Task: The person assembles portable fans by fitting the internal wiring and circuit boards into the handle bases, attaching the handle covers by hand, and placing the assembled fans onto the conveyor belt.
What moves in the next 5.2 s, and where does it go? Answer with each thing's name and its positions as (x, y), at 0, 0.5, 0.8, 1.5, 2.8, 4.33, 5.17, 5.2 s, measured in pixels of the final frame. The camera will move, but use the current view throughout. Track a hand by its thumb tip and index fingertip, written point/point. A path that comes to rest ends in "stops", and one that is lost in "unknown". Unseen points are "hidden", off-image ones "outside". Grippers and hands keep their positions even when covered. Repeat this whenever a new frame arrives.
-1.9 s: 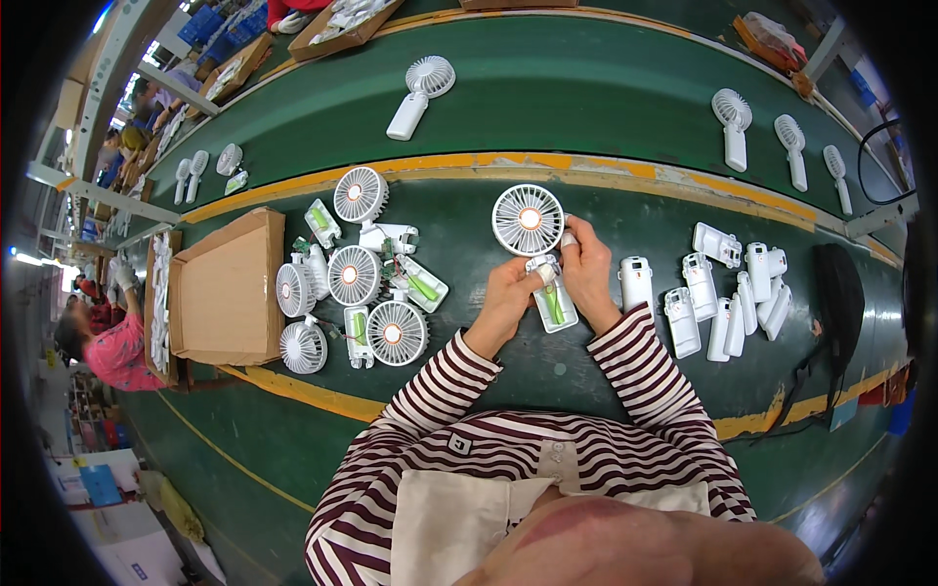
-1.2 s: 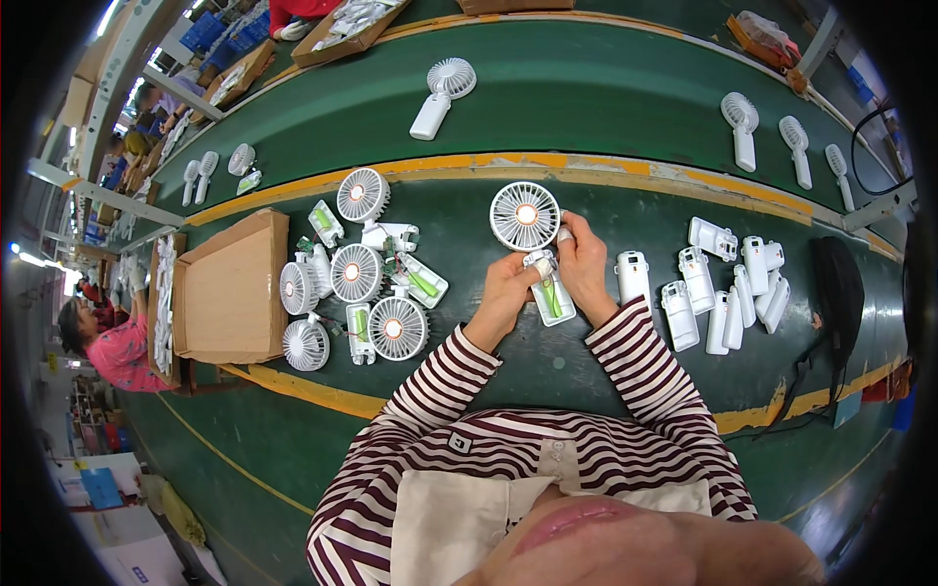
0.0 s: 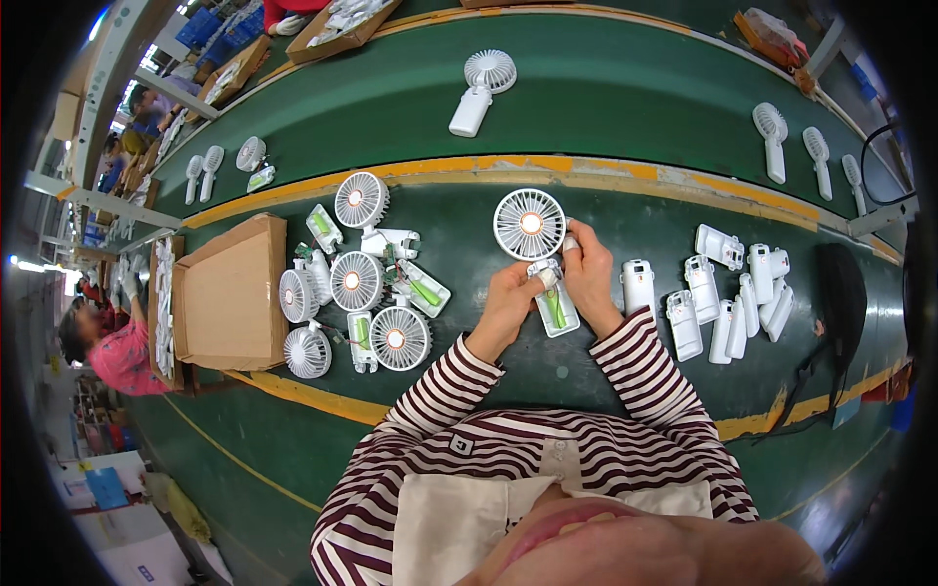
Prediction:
white portable fan: (541, 259) (540, 259) (542, 266) (542, 284) (540, 295) (542, 298) (552, 297) (553, 295)
white handle cover: (639, 287) (639, 287) (639, 287) (637, 289) (553, 330) (560, 337) (568, 332) (568, 329)
left hand: (547, 278)/(557, 269) (544, 279)/(553, 269) (546, 280)/(554, 270) (539, 291)/(552, 286) (526, 287)/(557, 290) (550, 303)/(564, 297) (566, 315)/(573, 290) (566, 313)/(574, 290)
right hand: (569, 244)/(566, 226) (568, 246)/(565, 227) (570, 245)/(566, 226) (627, 319)/(650, 291) (561, 358)/(572, 314) (555, 337)/(556, 324) (565, 337)/(562, 316) (565, 334)/(563, 315)

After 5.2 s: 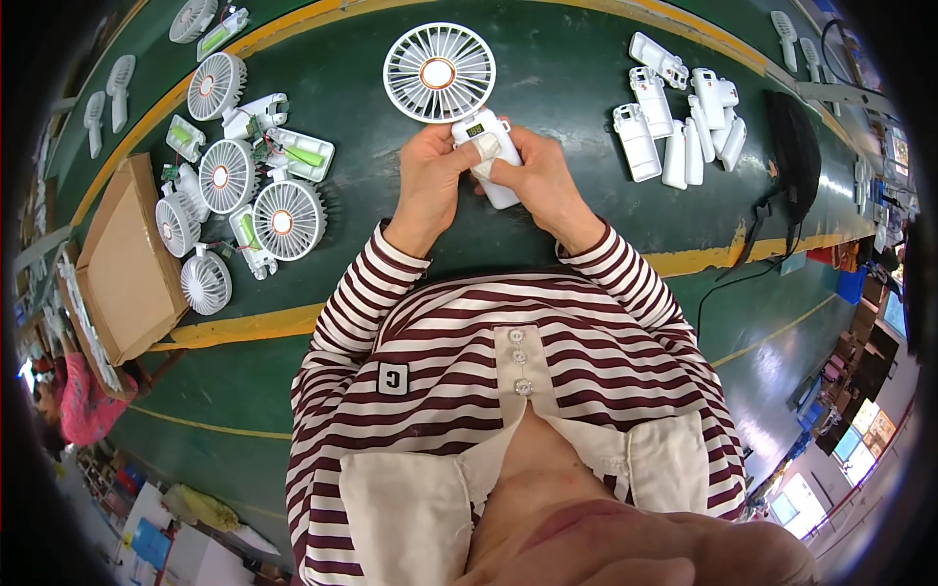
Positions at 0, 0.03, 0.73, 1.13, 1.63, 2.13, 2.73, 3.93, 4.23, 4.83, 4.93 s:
white portable fan: (462, 116) (463, 113) outside outside (725, 6) stops
white handle cover: (491, 158) (491, 155) outside outside (715, 3) stops
white portable fan: (207, 26) (207, 26) (207, 26) (207, 26) (207, 26) outside (431, 61) (478, 111) (492, 111) (481, 116) (480, 113)
left hand: (484, 139)/(486, 110) (484, 137)/(488, 111) (482, 126)/(483, 105) (491, 125)/(492, 104) (493, 125)/(491, 107) (488, 124)/(493, 105) (410, 96)/(481, 99) (438, 109)/(494, 120) (459, 126)/(474, 112) (471, 115)/(482, 117) (462, 108)/(474, 112)
right hand: (487, 167)/(479, 145) (487, 164)/(479, 143) outside outside (332, 7)/outside (308, 2)/outside (492, 141)/(459, 97) (528, 43)/(516, 2) (545, 52)/(548, 10) (497, 54)/(485, 24) (492, 47)/(479, 19)

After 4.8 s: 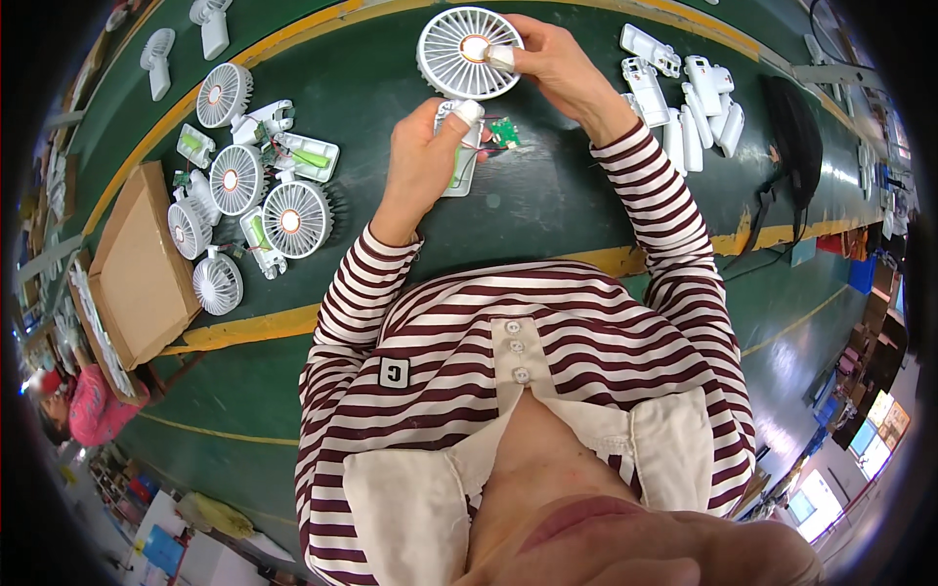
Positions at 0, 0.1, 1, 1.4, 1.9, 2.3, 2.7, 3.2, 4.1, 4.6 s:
white portable fan: (465, 100) (468, 95) (430, 117) (434, 113) (436, 91) (451, 102) (470, 109) (491, 104) (453, 124) (464, 122)
left hand: (468, 110)/(480, 112) (459, 104)/(471, 108) (444, 111)/(465, 120) (450, 111)/(471, 118) (430, 95)/(457, 91) (430, 95)/(456, 87) (423, 93)/(462, 78) (415, 97)/(456, 82) (444, 112)/(466, 113) (463, 131)/(474, 130)
right hand: (489, 51)/(477, 24) (484, 45)/(472, 20) (463, 108)/(453, 96) (468, 112)/(468, 103) (486, 129)/(478, 120) (481, 113)/(479, 103) (485, 88)/(474, 81) (478, 88)/(466, 83) (488, 125)/(477, 112) (487, 133)/(480, 121)

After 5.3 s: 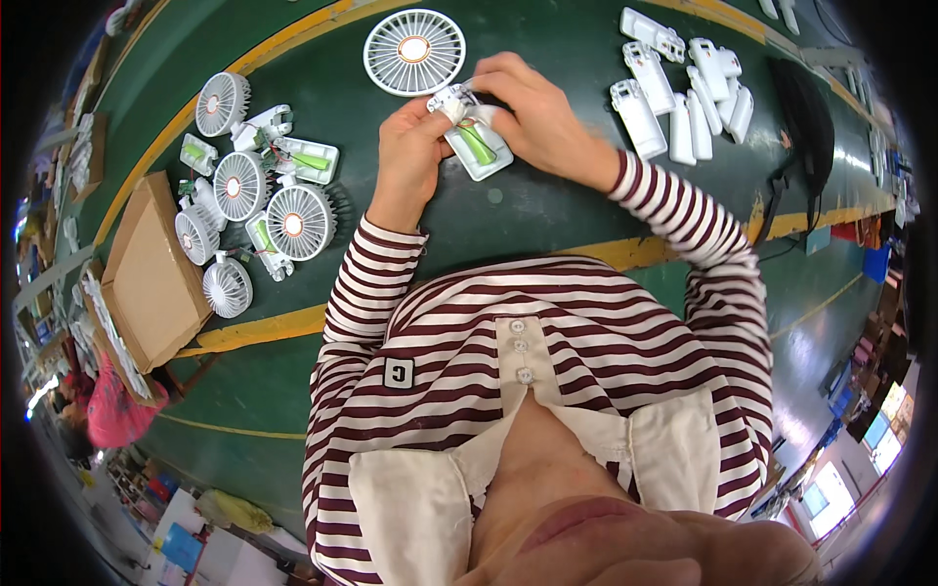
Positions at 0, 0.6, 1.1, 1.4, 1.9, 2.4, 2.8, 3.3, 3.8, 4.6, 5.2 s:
white portable fan: (443, 95) (409, 76) (404, 70) (399, 72) (400, 68) (428, 84) (434, 108) (436, 119) (446, 116) (453, 131) (454, 130)
white handle cover: (652, 34) (652, 34) (652, 34) (652, 34) (652, 34) (652, 34) (652, 34) (637, 27) (587, 10) (528, 119) (534, 121)
left hand: (451, 109)/(459, 96) (434, 90)/(430, 67) (426, 82)/(428, 60) (415, 83)/(426, 65) (423, 83)/(434, 67) (439, 95)/(451, 85) (438, 128)/(451, 113) (439, 126)/(456, 120) (448, 128)/(464, 122) (455, 143)/(471, 135) (456, 143)/(472, 136)
right hand: (495, 113)/(483, 91) (466, 113)/(463, 80) (478, 119)/(492, 66) (470, 174)/(473, 105) (483, 172)/(468, 126) (503, 167)/(481, 138) (507, 192)/(473, 171) (629, 42)/(637, 11) (599, 23)/outside (540, 161)/(546, 115) (549, 156)/(553, 105)

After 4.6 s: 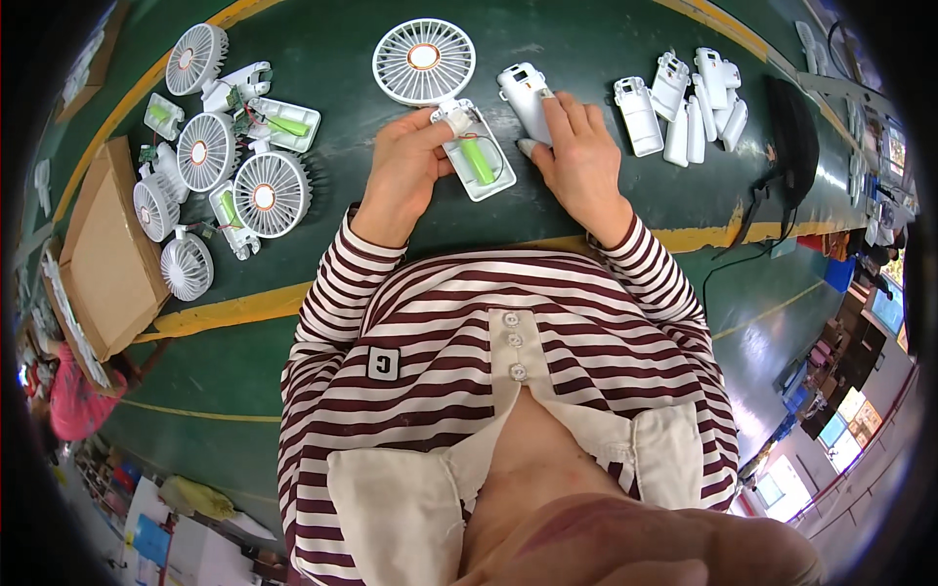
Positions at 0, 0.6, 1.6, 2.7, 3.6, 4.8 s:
white portable fan: (447, 105) (449, 105) (447, 99) (446, 98) (436, 94) (452, 9)
white handle cover: (529, 101) (536, 104) (468, 142) (471, 138) (479, 139) (491, 44)
left hand: (449, 118)/(466, 111) (451, 119)/(468, 113) (424, 94)/(462, 98) (450, 103)/(468, 104) (453, 102)/(465, 83) (452, 70)/(458, 50)
right hand: (535, 146)/(549, 99) (545, 141)/(558, 90) (493, 177)/(494, 119) (475, 169)/(494, 131) (461, 150)/(462, 132) (486, 59)/(478, 31)

